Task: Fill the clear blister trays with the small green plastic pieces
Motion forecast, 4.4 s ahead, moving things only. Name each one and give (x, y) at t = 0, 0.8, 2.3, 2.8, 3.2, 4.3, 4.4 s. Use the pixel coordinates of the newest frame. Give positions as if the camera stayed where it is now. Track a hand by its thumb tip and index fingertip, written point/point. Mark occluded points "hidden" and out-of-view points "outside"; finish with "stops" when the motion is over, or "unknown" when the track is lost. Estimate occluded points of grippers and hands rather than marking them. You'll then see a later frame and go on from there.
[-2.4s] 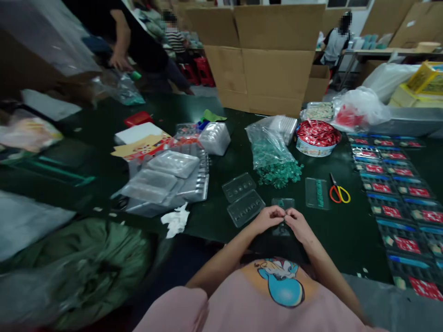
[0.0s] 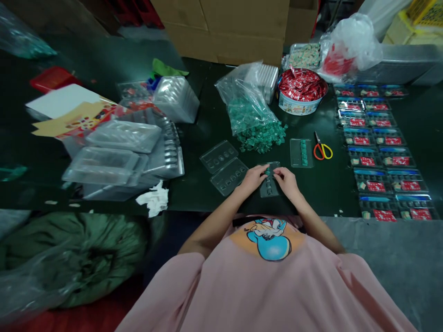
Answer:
right hand: (275, 174)/(272, 172) (270, 174)/(265, 172) (270, 168)/(269, 163) (269, 171)/(270, 169) (269, 171)/(270, 172) (270, 174)/(271, 175) (271, 174)/(272, 175)

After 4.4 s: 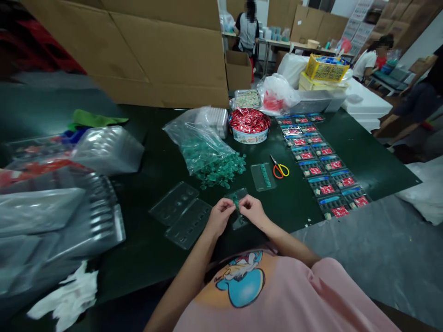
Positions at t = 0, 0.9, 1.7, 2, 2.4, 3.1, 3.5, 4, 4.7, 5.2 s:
small green plastic piece: hidden hidden hidden hidden hidden hidden (225, 190) (229, 196) (231, 201) (238, 200)
left hand: (236, 208)/(232, 206) (238, 208)/(234, 202) (240, 206)/(240, 201) (239, 207)/(239, 201) (241, 212)/(244, 208) (238, 208)/(243, 202) (223, 196)/(223, 191) (228, 199)/(227, 197) (228, 202)/(227, 197) (237, 205)/(237, 198)
right hand: (239, 208)/(241, 208) (240, 207)/(246, 204) (241, 204)/(247, 201) (243, 203)/(247, 201) (247, 204)/(250, 203) (228, 190)/(226, 188) (226, 191)/(228, 189) (230, 198)/(229, 196) (232, 202)/(238, 199) (237, 202)/(243, 198)

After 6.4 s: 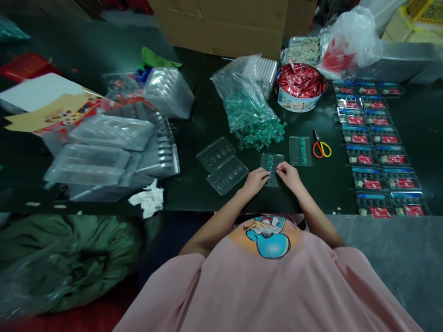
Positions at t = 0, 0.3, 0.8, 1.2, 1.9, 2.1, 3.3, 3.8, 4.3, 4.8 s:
small green plastic piece: hidden hidden hidden hidden (267, 157) (267, 161) (270, 166) (270, 168) (274, 187) hidden
left hand: (270, 178)/(273, 175) (269, 179)/(271, 173) (271, 182)/(272, 182) (256, 154)/(260, 150) (267, 159)/(266, 159) (266, 161)/(268, 161) (269, 168)/(266, 167) (269, 168)/(268, 164) (274, 191)/(275, 187) (276, 192)/(279, 190)
right hand: (277, 171)/(276, 169) (275, 172)/(270, 170) (278, 168)/(272, 166) (268, 154)/(264, 151) (270, 159)/(267, 155) (270, 162)/(270, 160) (273, 166)/(273, 169) (271, 169)/(276, 168) (276, 188)/(276, 187) (285, 186)/(282, 184)

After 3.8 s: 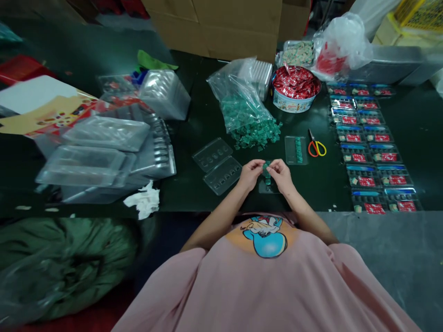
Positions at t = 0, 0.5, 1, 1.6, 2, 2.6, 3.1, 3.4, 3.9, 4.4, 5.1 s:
clear blister tray: (269, 179) (269, 179) (273, 175) (272, 174) (270, 178) (268, 177) (272, 177) (288, 178) (311, 160) (292, 168) (308, 165)
clear blister tray with green pieces: (296, 150) (296, 150) (296, 150) (296, 150) (296, 150) (296, 150) (294, 148) (305, 132) (308, 126) (297, 133) (302, 135)
red and yellow scissors: (316, 145) (316, 145) (316, 145) (316, 143) (313, 140) (298, 93) (302, 91) stops
small green plastic piece: (266, 167) (271, 186) hidden hidden hidden hidden hidden hidden hidden hidden hidden
left hand: (265, 167)/(264, 163) (270, 190)/(272, 187) (272, 192)/(276, 189) (270, 192)/(272, 188) (266, 194)/(270, 190) (266, 192)/(269, 192) (269, 197)/(273, 190) (282, 194)/(286, 188) (311, 178)/(316, 169) (292, 185)/(299, 179) (244, 176)/(241, 164)
right hand: (267, 168)/(272, 167) (273, 187)/(273, 186) (281, 185)/(278, 183) (309, 158)/(307, 151) (308, 148)/(310, 146) (294, 96)/(296, 95) (287, 160)/(293, 148) (295, 143)/(298, 136) (302, 137)/(302, 131) (291, 143)/(289, 139) (295, 169)/(298, 161)

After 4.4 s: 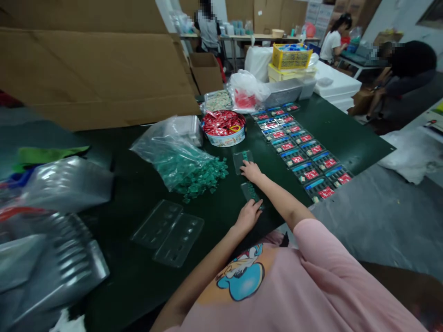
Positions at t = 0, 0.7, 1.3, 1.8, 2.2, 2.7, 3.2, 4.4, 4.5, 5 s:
clear blister tray: (251, 196) (264, 185) (268, 185) stops
clear blister tray: (179, 240) (180, 238) (217, 219) (222, 214) (220, 211) (214, 214) stops
small green plastic piece: hidden hidden hidden hidden hidden (220, 198) (219, 208) (217, 216) (217, 217) (221, 218)
left hand: (259, 211)/(262, 201) (204, 230)/(197, 218) (235, 222)/(227, 207) (224, 229)/(230, 219) (223, 224)/(224, 214) (221, 202)/(220, 196) (219, 213)/(219, 211) (217, 217)/(213, 213) (216, 217)/(213, 212) (221, 222)/(221, 216)
right hand: (242, 173)/(240, 170) (255, 195)/(255, 186) (233, 213)/(228, 208) (231, 189)/(226, 185) (229, 180)/(226, 181) (221, 201)/(223, 197) (220, 209)/(222, 209) (228, 200)/(230, 203) (230, 196)/(232, 200) (219, 221)/(224, 216)

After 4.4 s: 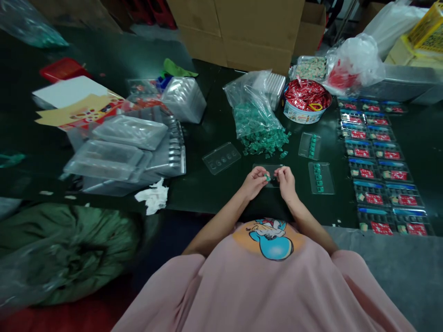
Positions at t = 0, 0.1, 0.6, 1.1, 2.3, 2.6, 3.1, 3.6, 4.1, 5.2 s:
left hand: (268, 178)/(265, 172) (267, 178)/(265, 171) (267, 183)/(268, 178) (268, 186)/(269, 180) (270, 182)/(267, 174) (268, 180)/(266, 172) (269, 179)/(264, 175) (269, 179)/(270, 179) stops
right hand: (281, 169)/(280, 173) (284, 167)/(282, 171) (268, 182)/(271, 180) (268, 186)/(272, 182) (271, 180)/(270, 178) (272, 178)/(275, 179) (272, 178)/(277, 177) (272, 179)/(279, 177) (274, 176)/(282, 176) (272, 177)/(275, 175)

